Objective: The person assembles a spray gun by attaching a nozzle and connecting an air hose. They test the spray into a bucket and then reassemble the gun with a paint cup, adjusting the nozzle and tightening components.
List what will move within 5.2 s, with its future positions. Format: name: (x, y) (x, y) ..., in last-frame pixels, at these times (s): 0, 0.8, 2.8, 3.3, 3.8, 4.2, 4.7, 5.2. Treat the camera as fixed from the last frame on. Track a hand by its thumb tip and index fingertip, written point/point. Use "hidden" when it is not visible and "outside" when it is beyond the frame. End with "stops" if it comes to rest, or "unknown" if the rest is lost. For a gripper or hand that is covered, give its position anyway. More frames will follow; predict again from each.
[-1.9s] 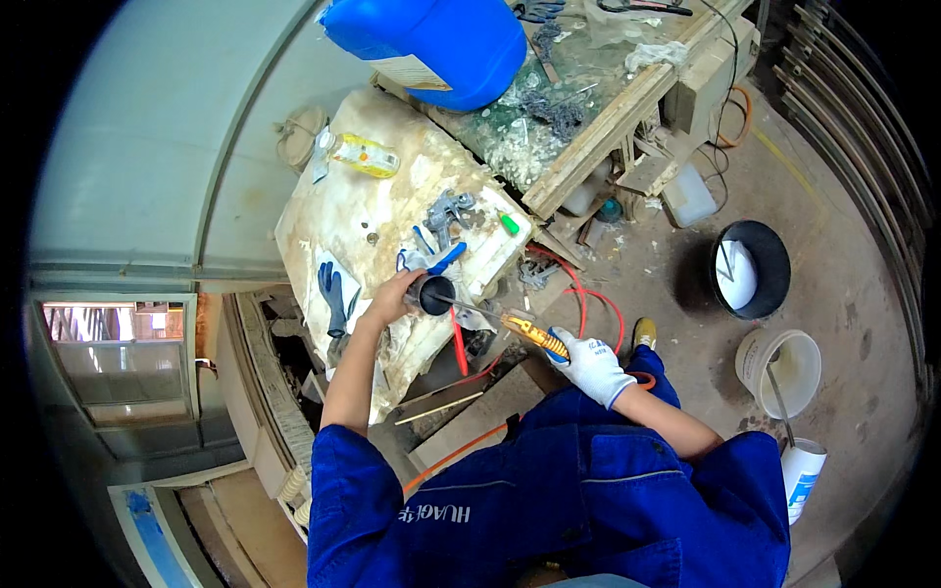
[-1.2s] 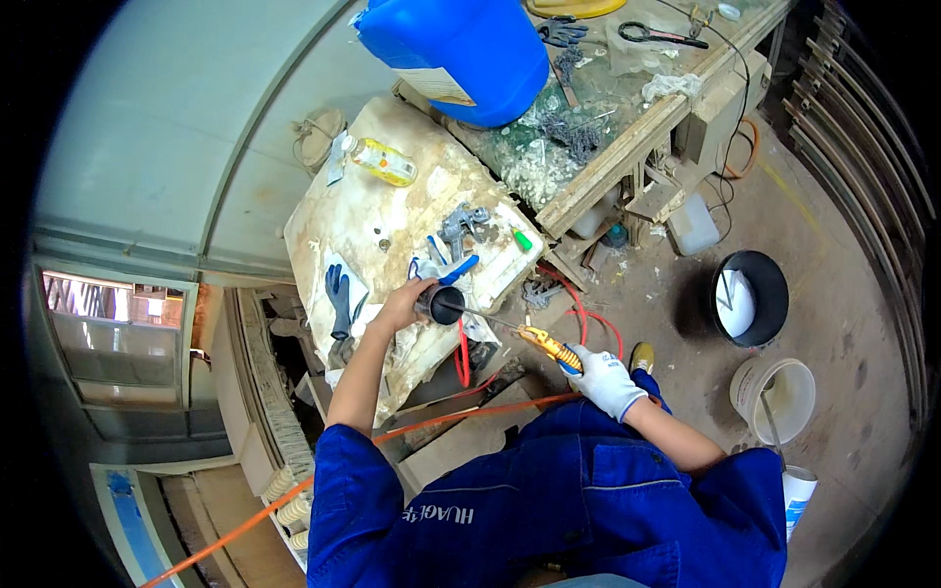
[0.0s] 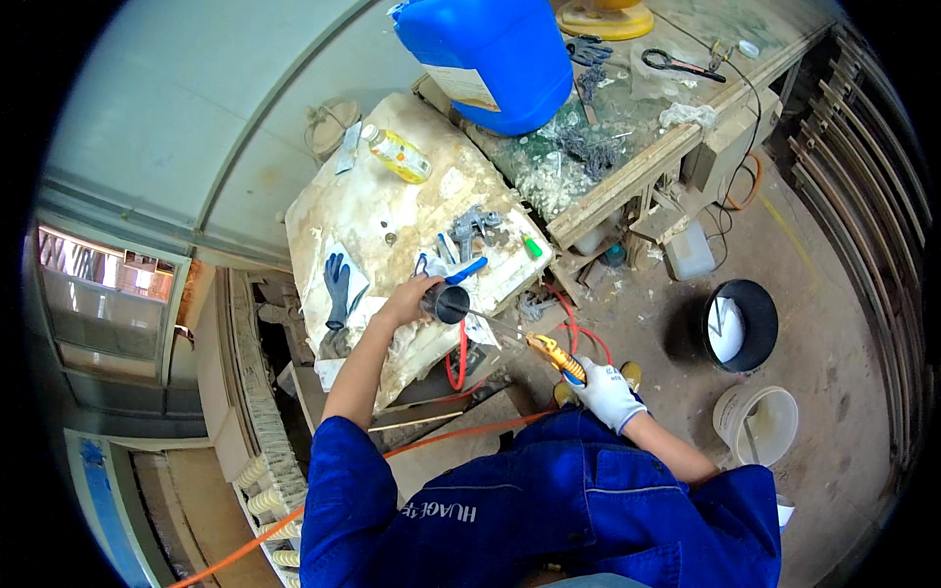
yellow air blow gun: (554, 354) (555, 350) (550, 345) (551, 349) (557, 351) (556, 351) (560, 344) (554, 374)
right hand: (568, 376)/(576, 363) (570, 373)/(577, 356) (565, 368)/(573, 360) (565, 371)/(574, 361) (569, 375)/(578, 361) (571, 376)/(582, 359) (571, 372)/(582, 366) (573, 401)/(570, 385)

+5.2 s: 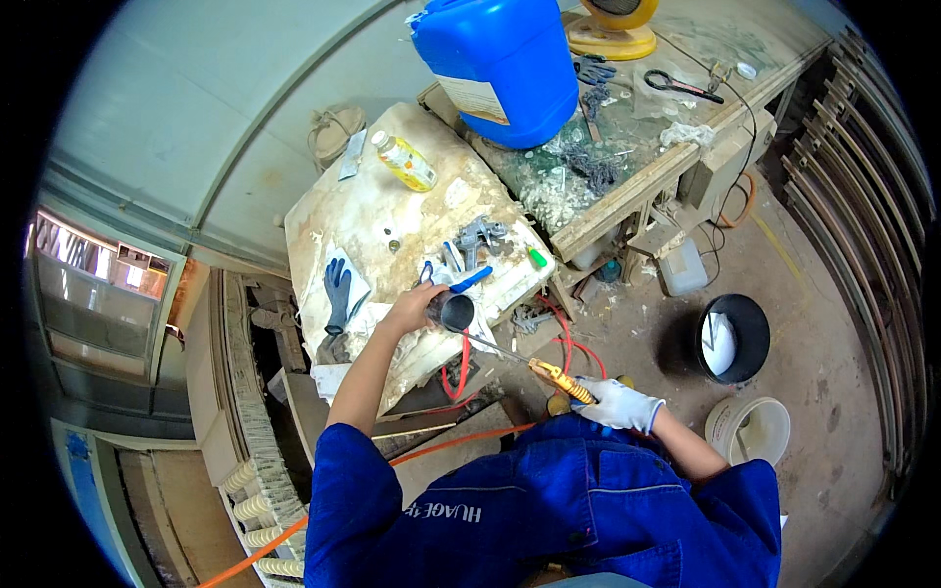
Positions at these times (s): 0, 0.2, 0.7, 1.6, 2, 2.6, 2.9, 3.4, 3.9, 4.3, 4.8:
metal paint cup: (453, 312) (456, 308) (455, 308) (455, 310) (455, 311) (440, 306) (429, 328) (427, 372) (432, 374) (375, 333) (414, 336)
yellow air blow gun: (559, 379) (583, 371) (579, 364) (604, 372) (606, 364) (662, 365) (676, 364) (661, 380) (633, 399) (477, 408) (494, 375)
white and blue work glove: (463, 279) (467, 276) (468, 275) (466, 275) (468, 275) (445, 262) (432, 261) (435, 266) (444, 266) (446, 295) (487, 313)
left hand: (432, 327)/(447, 288) (434, 326)/(449, 287) (435, 325)/(450, 286) (436, 324)/(452, 287) (440, 324)/(452, 288) (446, 325)/(434, 283) (457, 348)/(423, 292) (462, 375)/(426, 306) (473, 368)/(441, 307) (394, 347)/(385, 321) (407, 351)/(427, 325)
right hand: (578, 405)/(573, 390) (591, 402)/(587, 389) (586, 394)/(593, 388) (610, 401)/(616, 395) (615, 399)/(624, 392) (656, 395)/(654, 390) (671, 393)/(667, 384) (657, 407)/(653, 398) (639, 415)/(643, 397) (497, 412)/(483, 389) (512, 360)/(509, 302)

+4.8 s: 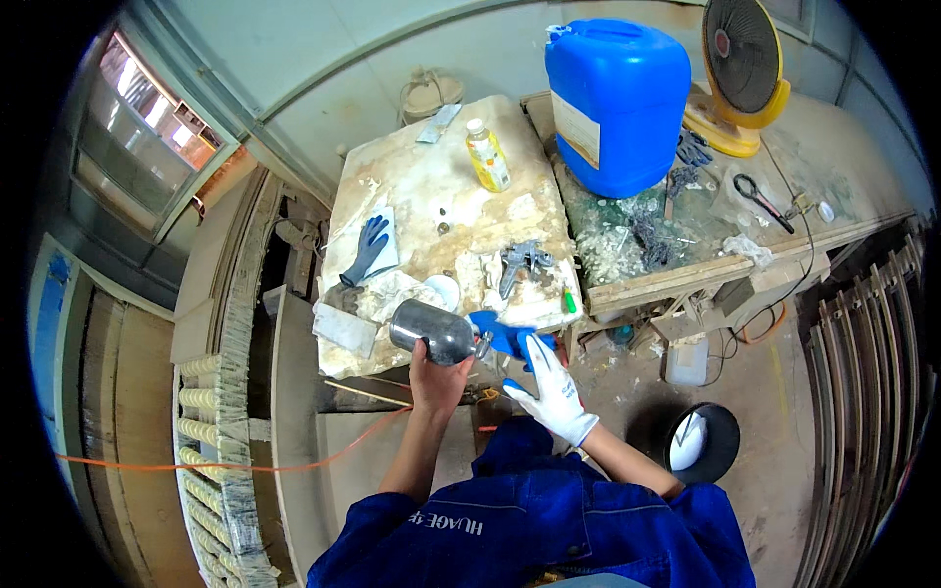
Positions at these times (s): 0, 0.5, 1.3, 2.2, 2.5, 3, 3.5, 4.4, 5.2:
metal paint cup: (434, 332) (439, 311) (421, 257) (421, 257) (421, 257) (421, 257) (450, 281) (522, 247) (521, 253)
white and blue work glove: (504, 337) (488, 340) (462, 337) (454, 267) hidden hidden hidden hidden hidden
silver spray gun body: (522, 260) (522, 260) (522, 260) (522, 260) (522, 260) (522, 260) (522, 260) (554, 267) (543, 269)
left hand: (418, 339)/(445, 323) (448, 350)/(460, 341) (446, 363)/(452, 358) (474, 293)/(473, 268) (503, 261)/(485, 218) (496, 262)/(490, 233) (444, 306)/(467, 265) (517, 280)/(519, 241) (518, 288)/(515, 245)
right hand: (508, 387)/(528, 336) (489, 346)/(495, 315) (457, 331)/(474, 347) (449, 323)/(461, 317) (438, 324)/(450, 320) (418, 338)/(433, 333) (493, 353)/(501, 351) (563, 269)/(565, 254) (542, 267)/(552, 264)

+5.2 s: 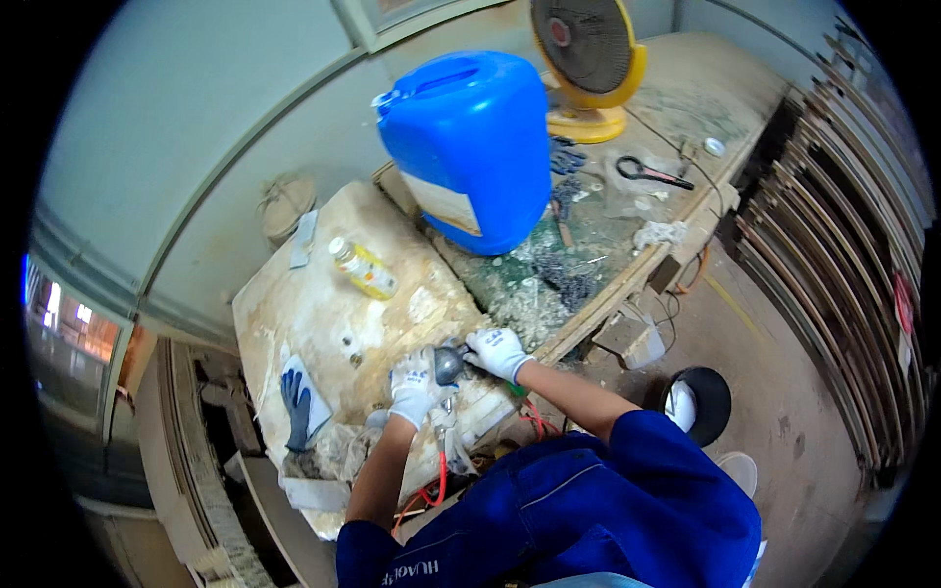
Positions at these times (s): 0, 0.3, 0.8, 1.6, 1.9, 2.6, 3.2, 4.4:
metal paint cup: (443, 366) (443, 365) (441, 365) (440, 362) (444, 359) (432, 360) (438, 363) (419, 380)
silver spray gun body: (469, 360) (470, 358) (465, 365) (463, 362) (467, 364) (453, 370) (464, 358) (460, 385)
left hand: (454, 390)/(431, 349) (451, 392)/(429, 349) (450, 388)/(426, 346) (447, 389)/(427, 347) (449, 388)/(428, 344) (439, 390)/(418, 339) (450, 388)/(424, 344) (520, 431)/(525, 413)
right hand: (467, 358)/(474, 349) (470, 359)/(466, 341) (464, 357)/(464, 346) (465, 354)/(471, 345) (469, 359)/(466, 348) (457, 355)/(460, 348) (474, 347)/(472, 346) (387, 400)/(373, 385)

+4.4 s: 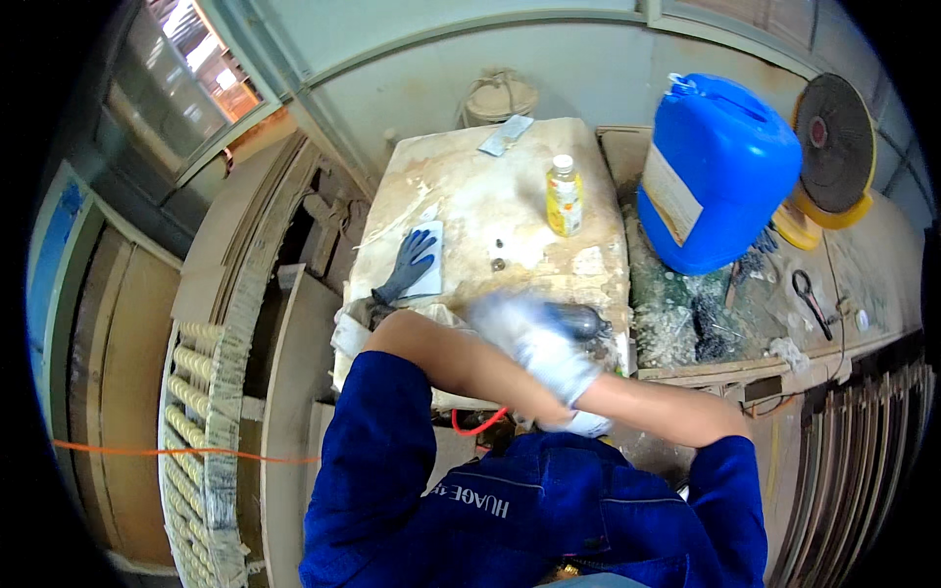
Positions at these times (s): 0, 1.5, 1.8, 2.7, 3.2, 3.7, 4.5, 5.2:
silver spray gun body: (582, 350) (561, 353) (562, 352) (567, 338) stops
left hand: (594, 423)/(609, 412) (554, 387)/(551, 365) (566, 372)/(562, 344) (561, 334)/(546, 311) (580, 345)/(543, 311) stops
right hand: (533, 318)/(529, 296) (616, 339)/(611, 326) (613, 337)/(611, 330) (604, 337)/(617, 338) (603, 337)/(616, 341) (609, 336)/(618, 331) (608, 336)/(623, 335) (606, 340)/(624, 338)

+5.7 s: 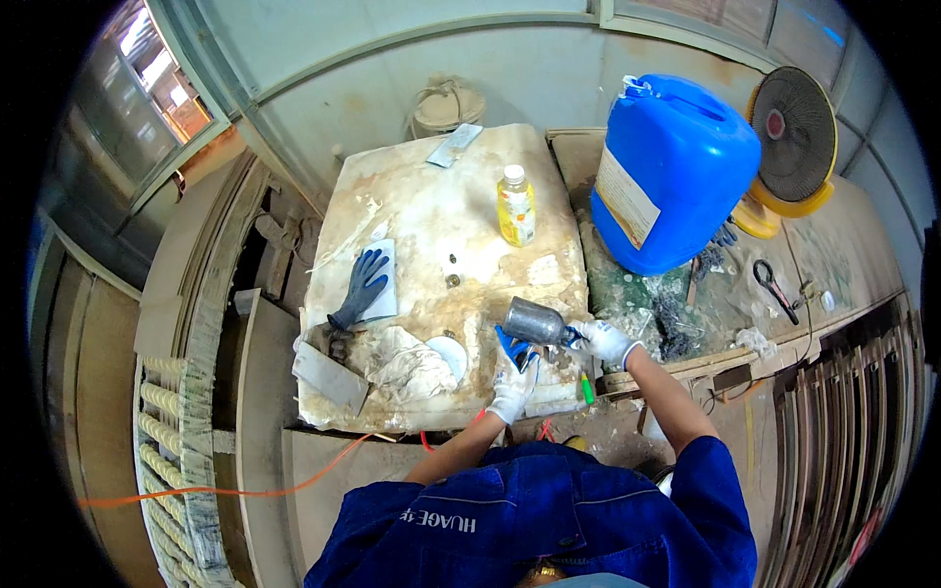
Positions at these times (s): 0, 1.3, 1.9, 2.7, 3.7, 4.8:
small metal nozzle: (453, 259) (453, 259) hidden hidden (551, 381) (568, 393)
left hand: (533, 357)/(495, 328) (497, 377)/(482, 351) (467, 259)/(456, 248) (481, 300)/(495, 283) (542, 387)/(555, 372) (558, 396)/(573, 379)
right hand: (577, 343)/(571, 336) (590, 348)/(589, 323) (616, 407)/(622, 395) (604, 385)/(624, 351) (561, 419)/(587, 380) (571, 428)/(602, 390)

